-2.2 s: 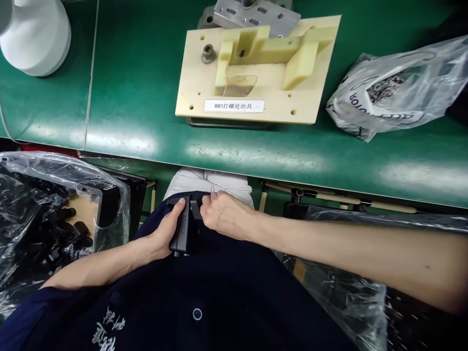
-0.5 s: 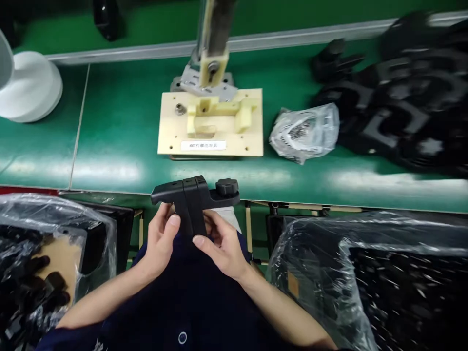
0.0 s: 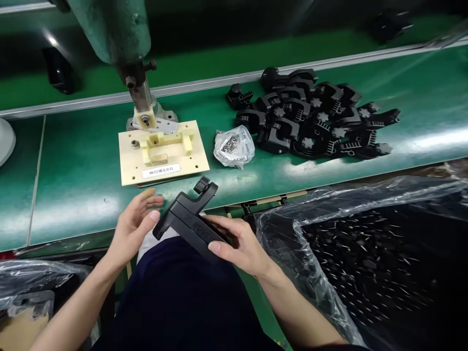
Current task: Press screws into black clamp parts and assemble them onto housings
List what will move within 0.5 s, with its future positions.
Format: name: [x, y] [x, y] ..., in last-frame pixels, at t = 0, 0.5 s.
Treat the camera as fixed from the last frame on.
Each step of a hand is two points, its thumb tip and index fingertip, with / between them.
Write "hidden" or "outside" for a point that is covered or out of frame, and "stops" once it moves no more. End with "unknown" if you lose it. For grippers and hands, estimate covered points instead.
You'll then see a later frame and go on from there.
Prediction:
left hand: [157, 208]/[154, 190] [181, 209]/[177, 193]

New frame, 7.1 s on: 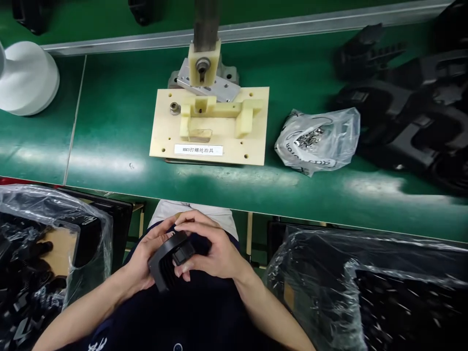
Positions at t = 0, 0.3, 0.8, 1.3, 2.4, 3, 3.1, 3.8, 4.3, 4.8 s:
black clamp part with knob: [170, 258] [214, 224] [226, 121] [223, 121] [216, 122] stops
small metal screw: hidden hidden hidden hidden hidden hidden hidden hidden [323, 138] [365, 141]
left hand: [176, 231]/[184, 215] [179, 226]/[180, 207] [162, 226]/[171, 213] [152, 215]/[162, 204] [201, 195]/[223, 187] [242, 131]/[254, 112] [243, 132]/[253, 113] [243, 145]/[267, 94] [214, 212]/[237, 198] [199, 184]/[217, 169]
right hand: [175, 271]/[173, 230] [226, 208]/[211, 194] [193, 130]/[203, 104] [223, 131]/[216, 121] [315, 139]/[300, 137] [317, 140]/[304, 133] [315, 141]/[304, 135] [313, 141]/[303, 138] [334, 139]/[320, 141] [362, 144]/[351, 142]

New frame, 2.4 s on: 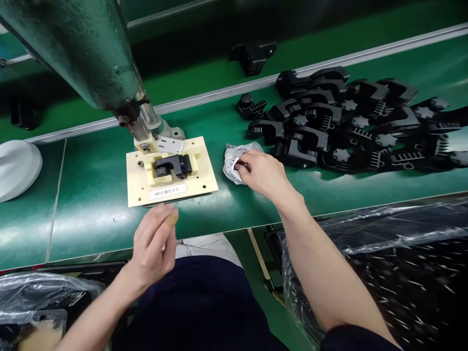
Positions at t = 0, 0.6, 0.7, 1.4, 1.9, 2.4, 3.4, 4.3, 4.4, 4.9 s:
small metal screw: hidden hidden hidden hidden [243, 163] [260, 162] [186, 229] [173, 235] stops
left hand: [171, 230]/[183, 218] [188, 172]/[192, 158] [189, 173]/[192, 159] [193, 181]/[193, 148] [189, 242]/[194, 224] [168, 220]/[172, 206] [183, 226]/[181, 213] [169, 225]/[164, 212] [171, 228]/[167, 215] [169, 233]/[167, 213]
right hand: [241, 164]/[234, 164] [242, 164]/[235, 161] [242, 165]/[236, 162] [240, 166]/[236, 164] [249, 163]/[243, 165] [260, 164]/[255, 164] [188, 228]/[192, 231] [172, 234]/[176, 238] stops

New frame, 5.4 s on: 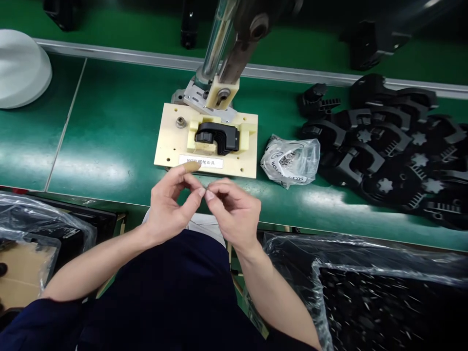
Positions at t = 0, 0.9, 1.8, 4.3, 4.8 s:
small metal screw: [205, 190] [210, 113] [213, 112] hidden hidden
left hand: [205, 190]/[204, 166] [210, 111]/[210, 74] [214, 104]/[219, 62] [192, 124]/[190, 69] [138, 169]/[131, 147]
right hand: [205, 191]/[206, 196] [214, 111]/[208, 117] [219, 106]/[211, 120] unknown

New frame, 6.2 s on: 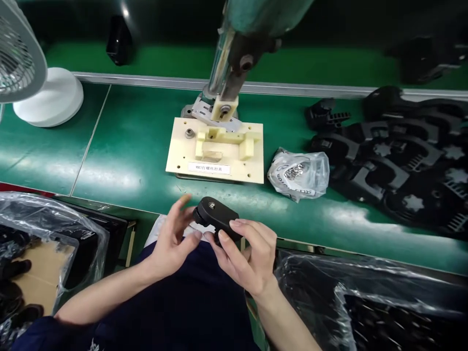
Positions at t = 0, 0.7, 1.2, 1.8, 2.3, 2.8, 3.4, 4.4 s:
black clamp part with knob: [217, 218] [225, 227] [210, 218] [386, 129] [311, 13] [342, 30] [350, 235] [202, 256]
black L-shaped housing: hidden hidden hidden outside [262, 43] [303, 23] [328, 238] [163, 248]
left hand: [198, 226]/[189, 191] [198, 232]/[190, 186] [198, 233]/[176, 200] [158, 195]/[150, 176] [156, 183]/[144, 165] unknown
right hand: [217, 226]/[216, 232] [221, 234]/[224, 239] [218, 232]/[209, 205] [390, 97]/[456, 55] [267, 22]/[276, 23] [295, 32]/[301, 45] [310, 270]/[287, 232] [195, 267]/[208, 220]

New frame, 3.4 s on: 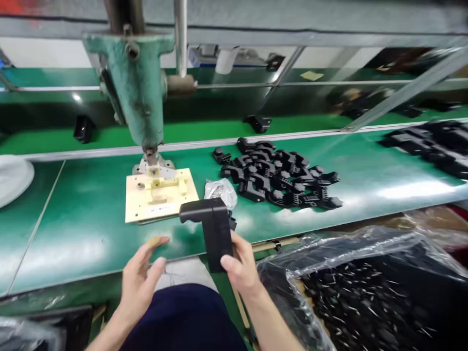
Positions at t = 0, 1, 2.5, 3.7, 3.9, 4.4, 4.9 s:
black clamp part with knob: [231, 222] [169, 293] [148, 318] [139, 313] [142, 313] [147, 331] [145, 324]
black L-shaped housing: [212, 226] [128, 301] [132, 345] [124, 344] [125, 342] [125, 329] [125, 334]
left hand: [160, 256]/[158, 238] [134, 280]/[139, 296] [130, 306]/[142, 324] [127, 304]/[135, 322] [127, 304]/[137, 326] [129, 309]/[129, 322] [130, 306]/[133, 325]
right hand: [218, 251]/[210, 235] [166, 309]/[168, 253] [161, 303]/[164, 314] [152, 302]/[156, 307] [152, 299]/[157, 304] [150, 341]/[156, 341] [155, 326]/[160, 330]

